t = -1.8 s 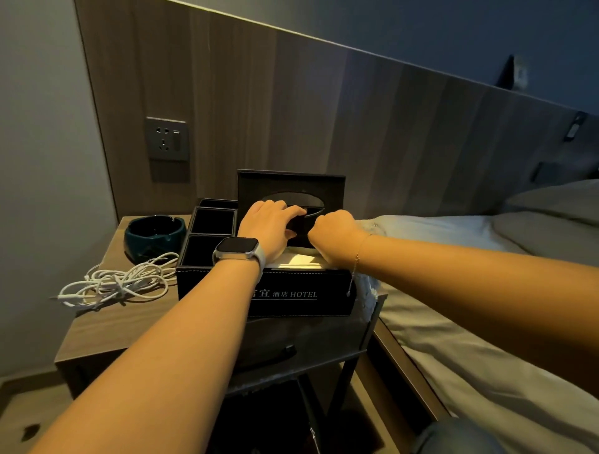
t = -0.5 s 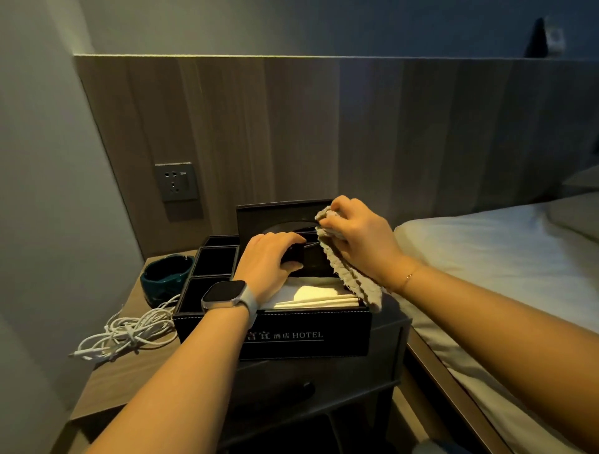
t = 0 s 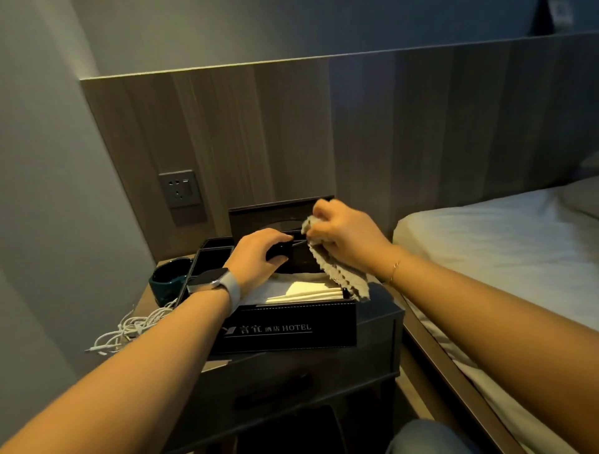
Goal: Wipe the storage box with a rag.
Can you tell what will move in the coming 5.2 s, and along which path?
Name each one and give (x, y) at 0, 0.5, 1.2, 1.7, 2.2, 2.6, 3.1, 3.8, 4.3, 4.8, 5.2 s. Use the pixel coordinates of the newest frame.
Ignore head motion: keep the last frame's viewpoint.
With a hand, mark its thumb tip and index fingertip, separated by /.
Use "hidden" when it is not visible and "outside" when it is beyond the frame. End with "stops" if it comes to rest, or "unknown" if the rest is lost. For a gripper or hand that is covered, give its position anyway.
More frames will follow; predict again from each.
black leather storage box: (273, 298) (269, 294) (268, 294) (267, 291) (266, 282) (272, 280) (277, 283) (278, 285) (277, 289) (273, 289) (277, 294)
light gray rag: (335, 267) (324, 267) (297, 265) (349, 286) (394, 305) (340, 324) (337, 309) (330, 364) (331, 338) (322, 333) (364, 398)
left hand: (285, 256)/(291, 237) (244, 223)/(228, 201) (236, 220)/(244, 230) (238, 259)/(249, 255) (302, 290)/(310, 277) (282, 280)/(295, 281) (281, 282)/(290, 295) (277, 283)/(279, 305) (277, 285)/(277, 301) (274, 279)/(272, 305) (261, 312)/(268, 281)
right hand: (316, 242)/(310, 233) (304, 226)/(303, 217) (291, 214)/(294, 214) unknown

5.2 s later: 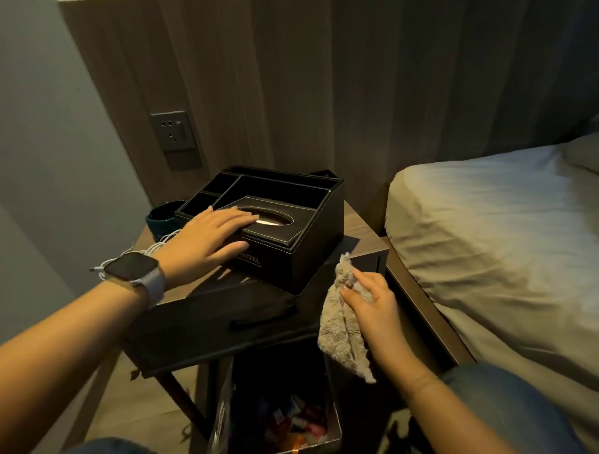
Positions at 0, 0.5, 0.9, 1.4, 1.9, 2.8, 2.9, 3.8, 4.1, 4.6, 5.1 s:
black leather storage box: (264, 223) (292, 210) (291, 217) (287, 216) (287, 215) (282, 212) (285, 211) (296, 212) (298, 209) (307, 210) (306, 212)
light gray rag: (343, 320) (364, 289) (346, 247) (343, 244) (235, 299) (171, 246) (192, 217) (220, 232) (221, 293) (255, 177) (226, 177)
left hand: (249, 239)/(258, 216) (327, 222)/(312, 202) (224, 205)/(226, 210) (230, 217)/(237, 206) (206, 247)/(213, 239) (142, 199)/(140, 205) (171, 177)/(167, 183) (209, 191)/(207, 203) (219, 247)/(223, 256) (256, 173)/(244, 179) (235, 150)/(218, 154)
right hand: (342, 288)/(345, 267) (370, 260)/(374, 247) (366, 235)/(394, 209) (358, 248)/(374, 211) (235, 299)/(241, 277) (259, 237)/(268, 214) (257, 235)/(267, 214) (297, 209)/(301, 209) (293, 212)/(301, 208) (299, 223)/(303, 205) (298, 223)/(301, 205)

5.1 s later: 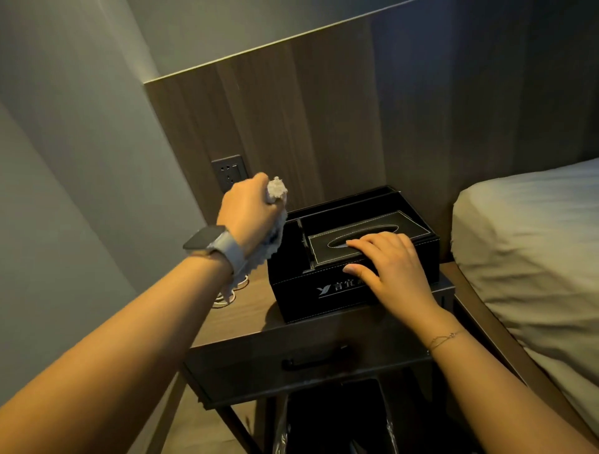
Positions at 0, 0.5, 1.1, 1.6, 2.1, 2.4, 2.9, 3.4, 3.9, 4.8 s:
black leather storage box: (354, 251) (354, 248) (350, 253) (350, 252) (351, 252) (345, 251) (321, 242) (306, 238) (312, 250) (334, 250)
light gray rag: (273, 220) (297, 251) (289, 247) (293, 247) (292, 269) (255, 271) (246, 276) (260, 272) (266, 311) (289, 248)
left hand: (280, 194)/(265, 200) (306, 242)/(302, 242) (289, 242)/(284, 249) (291, 261)/(298, 255) (290, 284)/(305, 270) (268, 259)/(278, 240) (235, 235)/(244, 230) (263, 228)/(260, 243) (271, 253)/(266, 270) (294, 216)/(291, 224)
right hand: (346, 263)/(349, 242) (346, 262)/(350, 242) (346, 263)/(350, 241) (345, 263)/(349, 240) (345, 263)/(349, 240) (344, 263)/(348, 240) (339, 261)/(335, 243) (350, 238)/(349, 238) (345, 235)/(358, 225) (376, 238)/(375, 218)

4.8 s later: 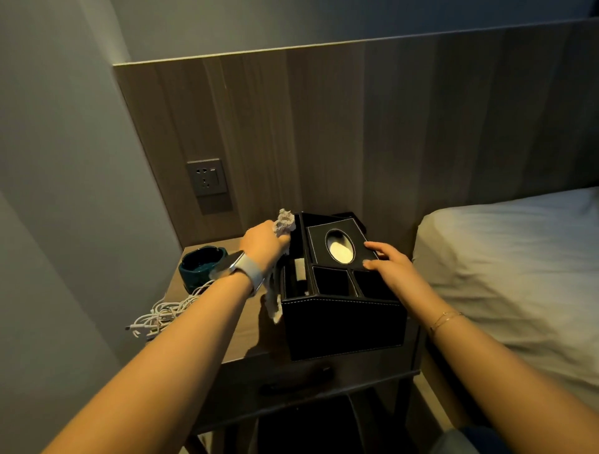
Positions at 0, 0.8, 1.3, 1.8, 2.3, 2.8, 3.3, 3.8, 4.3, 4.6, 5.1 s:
black leather storage box: (339, 281) (250, 310) (239, 308) (282, 349) (282, 349) (282, 349) (263, 347) (266, 296) (284, 274) (337, 268) (356, 262)
light gray rag: (275, 267) (251, 278) (283, 321) (270, 326) (283, 391) (316, 408) (224, 387) (242, 311) (253, 312) (276, 288) (282, 295)
left hand: (282, 234)/(279, 241) (242, 231)/(245, 240) (280, 288)/(285, 301) (264, 270)/(261, 271) (264, 347)/(254, 342) (307, 413)/(310, 377) (216, 335)/(204, 324) (240, 275)/(225, 266) (242, 287)/(244, 269) (270, 281)/(274, 265) (263, 279)/(255, 254)
right hand: (365, 262)/(363, 241) (310, 306)/(306, 276) (311, 306)/(309, 280) (375, 304)/(374, 268) (356, 331)/(359, 297) (361, 343)/(351, 309) (347, 358)/(340, 325) (306, 353)/(319, 320) (337, 308)/(330, 264) (347, 309)/(360, 271) (363, 312)/(363, 263)

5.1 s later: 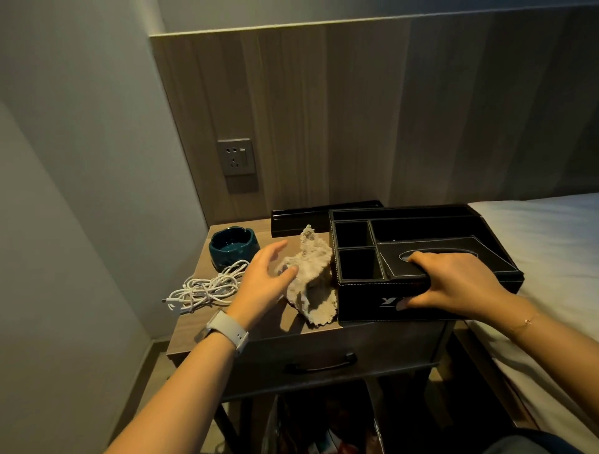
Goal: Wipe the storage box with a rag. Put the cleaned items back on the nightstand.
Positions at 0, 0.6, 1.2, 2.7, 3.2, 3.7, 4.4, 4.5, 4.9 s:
black leather storage box: (416, 260) (345, 179) (323, 199) (422, 189) (364, 198) (333, 206) stops
light gray rag: (312, 278) (312, 278) (312, 278) (312, 278) (312, 278) (312, 278) (343, 262) (348, 280) (346, 272)
teal ashtray: (233, 247) (235, 248) (236, 254) (260, 263) stops
long black tray: (318, 217) (318, 217) (318, 217) (300, 189) (208, 195) (197, 213) (183, 236) (177, 241) (155, 252)
left hand: (296, 265)/(288, 239) (218, 232)/(208, 237) (215, 246)/(220, 251) (257, 186)/(256, 192) (154, 197)/(160, 213) (145, 229)/(151, 240) (152, 248)/(157, 260) (149, 250)/(156, 268) (137, 254)/(139, 278)
right hand: (396, 305)/(396, 256) (337, 218)/(351, 185) (314, 233)/(325, 198) (399, 222)/(406, 186) (340, 218)/(354, 192) (320, 231)/(325, 205) (352, 271)/(341, 251) (330, 259)/(323, 242) (199, 318)/(192, 290)

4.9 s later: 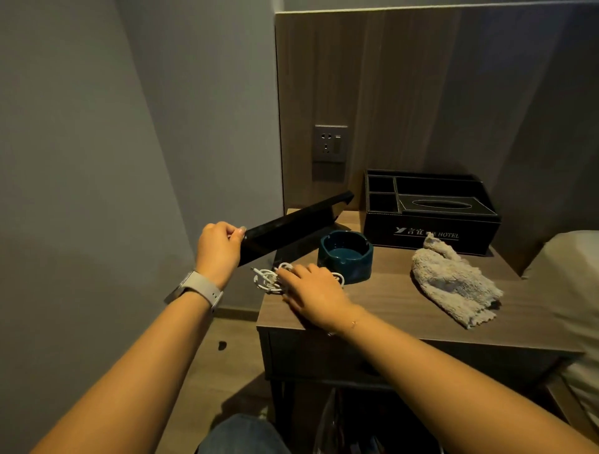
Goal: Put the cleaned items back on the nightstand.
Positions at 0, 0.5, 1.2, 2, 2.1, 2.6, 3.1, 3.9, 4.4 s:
teal ashtray: (345, 256) (345, 256) (360, 239) (326, 201) (328, 210) (328, 211) (331, 212) (345, 213) (354, 209)
coiled white cable: (285, 279) (396, 294) (408, 305) stops
long black tray: (293, 227) (287, 251) (296, 250) (290, 255) (290, 254) (291, 249) (293, 251) (301, 248) (304, 241)
left hand: (240, 225)/(238, 248) (288, 269)/(275, 275) (321, 274)/(311, 273) (267, 270)/(261, 247) (266, 269)/(259, 245) (269, 267)/(264, 241) (268, 264)/(265, 242) (278, 259)/(272, 236) (373, 218)/(372, 200)
right hand: (284, 297)/(279, 268) (400, 312)/(398, 284) (356, 261)/(359, 246) (324, 212)/(331, 202) (327, 218)/(334, 209) (345, 254)/(340, 243) (331, 219)/(333, 202) (353, 214)/(349, 196) (502, 212)/(524, 206)

